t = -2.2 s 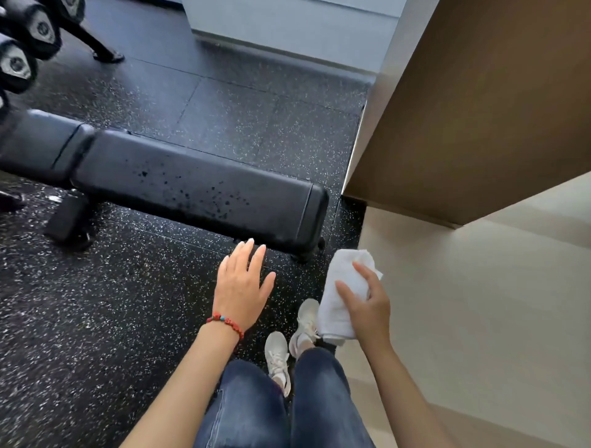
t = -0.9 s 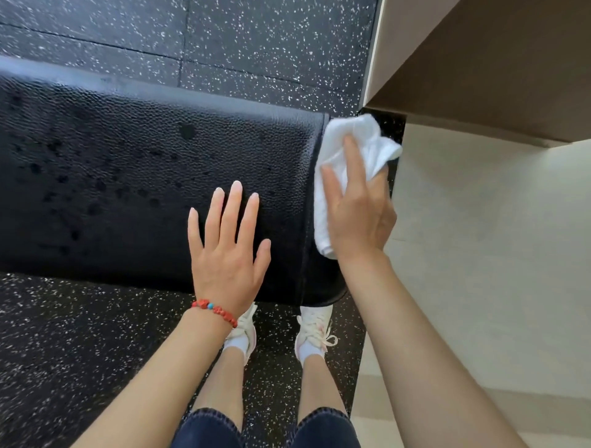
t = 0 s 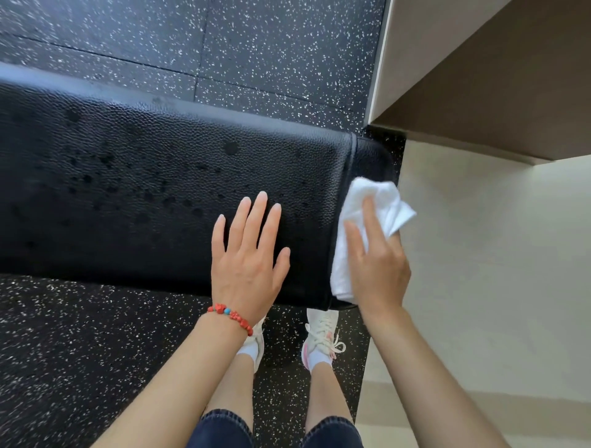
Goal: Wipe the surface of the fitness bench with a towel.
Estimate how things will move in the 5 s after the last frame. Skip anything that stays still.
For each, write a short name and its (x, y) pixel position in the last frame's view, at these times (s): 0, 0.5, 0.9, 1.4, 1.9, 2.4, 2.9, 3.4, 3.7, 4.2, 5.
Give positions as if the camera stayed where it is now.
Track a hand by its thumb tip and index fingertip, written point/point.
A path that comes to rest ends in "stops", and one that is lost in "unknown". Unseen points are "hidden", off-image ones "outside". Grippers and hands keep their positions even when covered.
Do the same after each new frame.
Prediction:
white towel: (366, 231) (330, 152) (310, 207) (294, 158) (312, 172) (251, 191) (222, 230) (182, 248) (255, 272) (203, 246) (29, 179)
left hand: (279, 242)/(269, 203) (215, 222)/(204, 184) (215, 225)/(204, 185) (117, 173)/(103, 138) (112, 182)/(104, 140) (112, 216)/(105, 173) (112, 222)/(105, 179) (107, 222)/(101, 180) (6, 213)/outside outside outside
right hand: (345, 222)/(364, 195) (311, 142)/(323, 125) (299, 196)/(310, 178) (278, 143)/(295, 125) (299, 156)/(318, 138) (252, 179)/(262, 162) (225, 218)/(232, 199) (174, 236)/(185, 219) (243, 259)/(271, 240) (188, 230)/(207, 209) (13, 165)/(35, 142)

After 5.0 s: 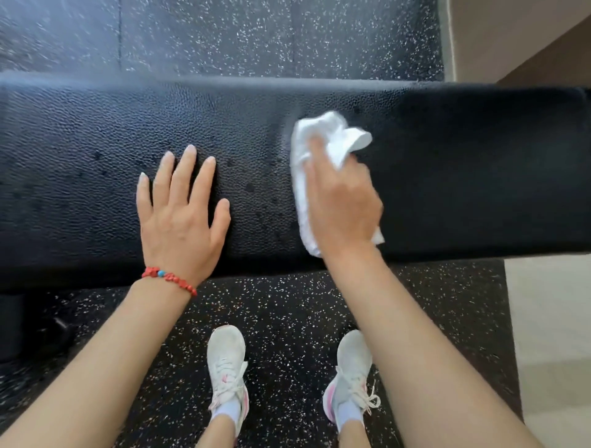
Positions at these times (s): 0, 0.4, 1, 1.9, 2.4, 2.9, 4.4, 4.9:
white towel: (323, 176) (408, 134) (421, 110) (235, 119) (178, 139) (170, 190) (139, 181) (12, 186)
left hand: (220, 196)/(202, 160) (222, 196)/(207, 160) (237, 165)/(225, 129) (110, 164)/(98, 129) (108, 169)/(100, 133) (89, 215)/(85, 174) outside outside
right hand: (322, 161)/(327, 140) (404, 108)/(419, 100) (410, 84)/(418, 75) (235, 112)/(235, 90) (177, 125)/(177, 103) (178, 179)/(172, 153) (119, 166)/(131, 142) (16, 177)/outside

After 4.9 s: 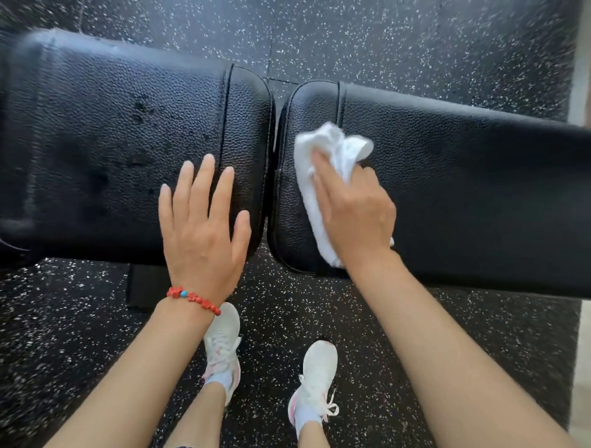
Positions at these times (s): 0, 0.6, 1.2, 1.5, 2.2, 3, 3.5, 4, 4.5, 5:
white towel: (327, 187) (285, 201) (197, 120) (164, 129) (56, 135) (58, 75) (37, 93) (39, 209) (142, 215) (240, 188)
left hand: (237, 206)/(221, 169) (190, 220)/(171, 181) (146, 211)/(107, 188) (143, 211)/(94, 206) (93, 223)/(44, 215) (99, 231)/(44, 224) (100, 232)/(45, 225) (99, 281)/(58, 281) (110, 249)/(69, 239) (122, 259)/(80, 234)
right hand: (329, 178)/(326, 155) (281, 191)/(275, 165) (173, 124)/(164, 103) (138, 134)/(121, 116) (32, 149)/(7, 131) (21, 81)/(5, 56) (9, 107)/outside (15, 236)/outside (115, 234)/(112, 207) (215, 189)/(210, 159)

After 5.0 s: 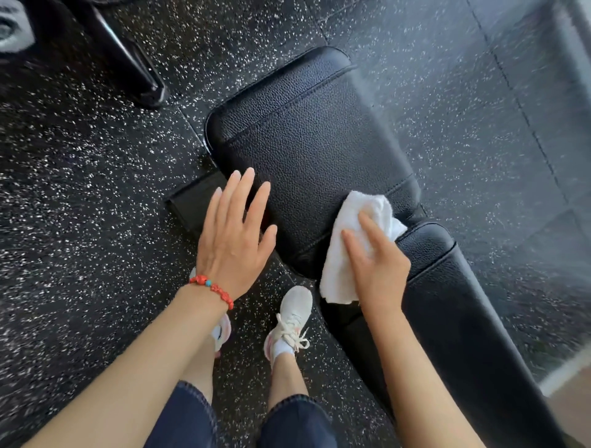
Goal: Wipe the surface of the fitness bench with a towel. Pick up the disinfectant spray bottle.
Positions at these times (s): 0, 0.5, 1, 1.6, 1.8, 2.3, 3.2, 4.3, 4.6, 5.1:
white towel: (356, 245) (336, 255) (144, 252) hidden hidden hidden hidden hidden hidden hidden
left hand: (269, 220)/(261, 182) (159, 210)/(154, 153) unknown
right hand: (343, 231)/(355, 212) (321, 229)/(364, 186) unknown

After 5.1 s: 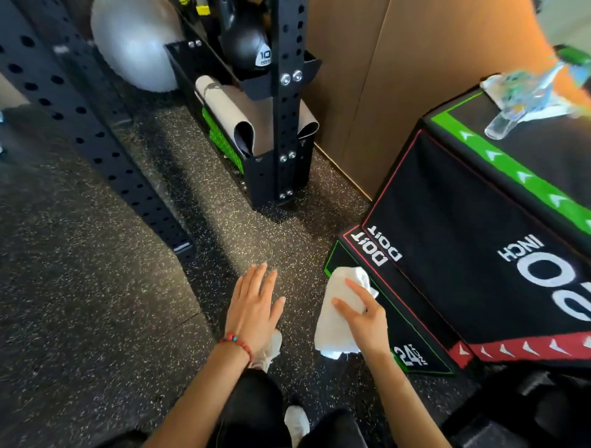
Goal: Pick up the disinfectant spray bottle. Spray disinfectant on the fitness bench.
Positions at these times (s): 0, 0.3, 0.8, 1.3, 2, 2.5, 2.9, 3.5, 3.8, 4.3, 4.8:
white towel: (343, 310) (363, 256) (443, 215) (536, 168) (549, 163) (562, 200) (542, 335) outside outside outside outside
clear disinfectant spray bottle: (517, 109) (517, 109) (517, 109) (517, 109) (522, 107) (547, 150) (529, 271) outside outside outside outside
left hand: (282, 292)/(274, 264) (313, 225)/(311, 204) (392, 182)/(396, 162) (478, 128)/(479, 106) (536, 102)/(531, 96) (583, 137)/(578, 139) (576, 279)/(575, 284) outside outside outside outside
right hand: (335, 298)/(343, 280) (359, 244)/(374, 231) (442, 203)/(464, 192) (532, 159)/(559, 145) (550, 157)/(580, 145) (565, 196)/outside (557, 336)/outside outside outside outside outside

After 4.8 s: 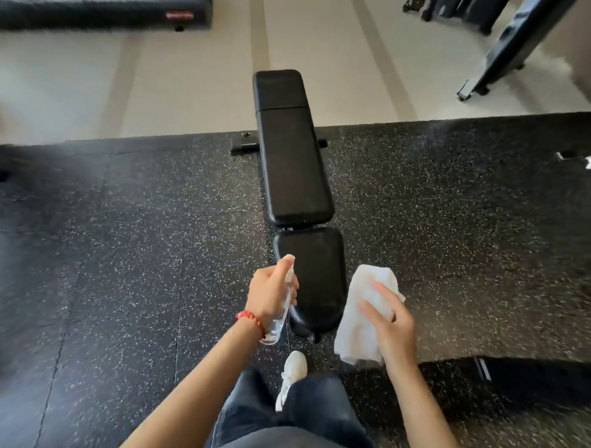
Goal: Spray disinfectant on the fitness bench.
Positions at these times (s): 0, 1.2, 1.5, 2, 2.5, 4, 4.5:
white towel: (367, 314) (323, 291) (315, 307) (306, 300) (291, 207) (292, 63) (271, 35)
clear disinfectant spray bottle: (280, 304) (271, 243) (262, 256) (247, 245) (233, 176) (233, 82) (224, 47)
left hand: (290, 254)/(300, 284) (310, 224)/(288, 243) (298, 236)/(281, 256) (278, 220)/(268, 241) (259, 150)/(251, 173) (239, 58)/(244, 70) (231, 27)/(235, 35)
right hand: (358, 301)/(370, 282) (324, 281)/(344, 275) (318, 298)/(339, 294) (309, 289)/(329, 285) (294, 202)/(309, 194) (290, 64)/(297, 49) (270, 36)/(277, 24)

